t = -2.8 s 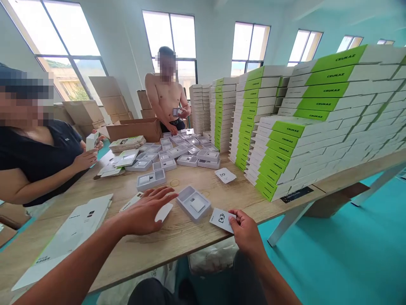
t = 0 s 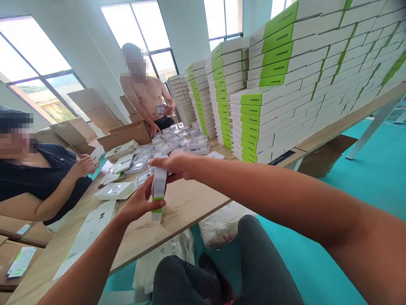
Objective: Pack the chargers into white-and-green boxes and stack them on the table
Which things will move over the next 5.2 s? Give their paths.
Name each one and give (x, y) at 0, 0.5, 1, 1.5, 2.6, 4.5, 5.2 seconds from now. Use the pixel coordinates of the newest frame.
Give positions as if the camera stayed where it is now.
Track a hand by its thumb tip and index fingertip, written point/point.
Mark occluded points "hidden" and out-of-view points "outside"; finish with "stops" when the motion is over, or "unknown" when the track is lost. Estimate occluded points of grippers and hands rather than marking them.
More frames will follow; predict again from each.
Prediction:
white-and-green charger box: (159, 195) (155, 191) (146, 192) (157, 191) (168, 216) (244, 81) (239, 88)
left hand: (167, 201)/(166, 180) (165, 196)/(157, 172) (149, 192)/(151, 173) (141, 181)/(147, 171) (163, 218)/(162, 218) (185, 235)/(191, 224) (127, 191)/(125, 186)

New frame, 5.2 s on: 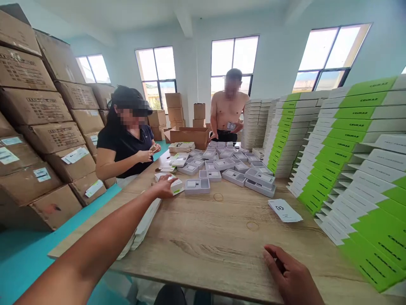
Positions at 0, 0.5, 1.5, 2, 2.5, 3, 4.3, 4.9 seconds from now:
white-and-green charger box: (170, 184) (182, 168) (212, 216) (163, 213) (147, 226) (192, 260) (231, 290) (228, 293)
plastic tray with charger: (197, 186) (197, 186) (197, 186) (197, 186) (199, 215) (224, 292) hidden hidden
left hand: (176, 188)/(176, 182) (185, 190)/(184, 189) (195, 236)/(212, 199) (162, 239)/(174, 207) (147, 253)/(163, 208) (170, 268)/(197, 220) (207, 271)/(215, 254) (216, 273)/(219, 276)
right hand: (263, 254)/(261, 250) (265, 251)/(259, 249) (252, 219)/(253, 232) (204, 196)/(202, 190) (212, 234)/(200, 226) (217, 299)/(212, 277) (248, 276)/(240, 263) (242, 281)/(248, 283)

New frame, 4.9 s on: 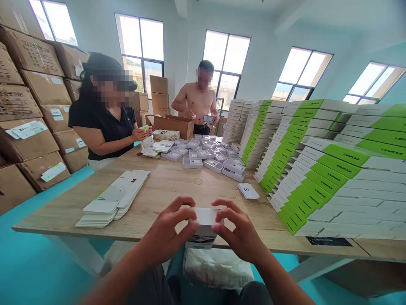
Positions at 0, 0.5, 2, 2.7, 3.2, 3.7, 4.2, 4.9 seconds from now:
white-and-green charger box: (203, 227) (203, 227) (351, 147) (353, 143) stops
white-and-green charger box: hidden hidden (168, 164) (168, 164) (180, 174) (181, 180) (181, 179) (183, 173)
white instruction card: hidden hidden hidden hidden (251, 188) (247, 186) (246, 188) (224, 178)
left hand: (195, 222)/(197, 224) (198, 212)/(203, 209) (203, 219)/(209, 212) (182, 181)/(189, 176) (167, 179)/(186, 182) (172, 201)/(177, 189) (178, 188)/(177, 171) (182, 183)/(184, 166)
right hand: (213, 225)/(216, 226) (212, 213)/(213, 216) (353, 139)/(356, 135) (203, 190)/(205, 198) (218, 183)/(217, 186) (243, 191)/(247, 192) (247, 187)/(249, 186) (226, 176)/(224, 178)

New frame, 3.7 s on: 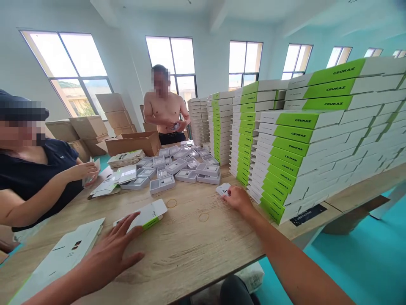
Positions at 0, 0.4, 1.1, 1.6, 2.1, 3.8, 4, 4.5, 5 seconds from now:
white-and-green charger box: (145, 217) (147, 213) (140, 212) (144, 211) (154, 220) (133, 218) (133, 225) (134, 222) (138, 221)
white instruction card: (224, 190) (224, 192) (191, 198) (165, 222) (167, 211) hidden hidden hidden hidden
plastic tray with charger: (162, 184) (162, 184) (162, 184) (162, 184) (162, 184) (142, 274) (135, 285) outside outside
left hand: (137, 252)/(143, 230) (145, 227)/(142, 203) (144, 223)/(142, 199) (151, 222)/(142, 200) (154, 230)/(151, 202) (137, 223)/(136, 210) (140, 225)/(137, 212) (141, 226)/(135, 215) (141, 225)/(137, 215)
right hand: (222, 196)/(227, 196) (224, 191)/(227, 188) (193, 194)/(194, 196) (170, 213)/(169, 219) (170, 207)/(172, 215) (153, 303)/outside outside outside outside

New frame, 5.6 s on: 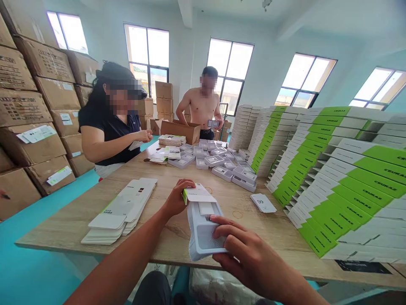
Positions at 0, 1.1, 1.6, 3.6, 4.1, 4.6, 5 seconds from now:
white-and-green charger box: (198, 195) (216, 242) (220, 246) (405, 140) stops
left hand: (195, 195)/(196, 188) (205, 245)/(209, 227) (208, 245)/(210, 245) (219, 259)/(227, 253) (218, 245)/(214, 247) unknown
right hand: (216, 258)/(221, 262) (235, 247)/(229, 231) (235, 249)/(236, 247) (242, 235)/(238, 231) (210, 198)/(214, 209) (205, 202)/(211, 212) (205, 203)/(209, 213)

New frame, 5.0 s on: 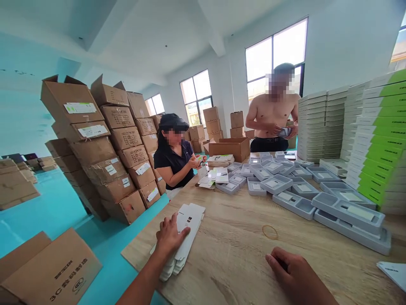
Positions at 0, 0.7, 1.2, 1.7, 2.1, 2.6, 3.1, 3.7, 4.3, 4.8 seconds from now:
white-and-green charger box: (183, 230) (251, 258) (263, 245) (288, 250) (287, 253) (271, 255) (269, 271) outside outside outside
left hand: (185, 226)/(176, 214) (240, 295)/(249, 239) (252, 270)/(261, 238) (268, 228)/(284, 236) (264, 228)/(284, 241) unknown

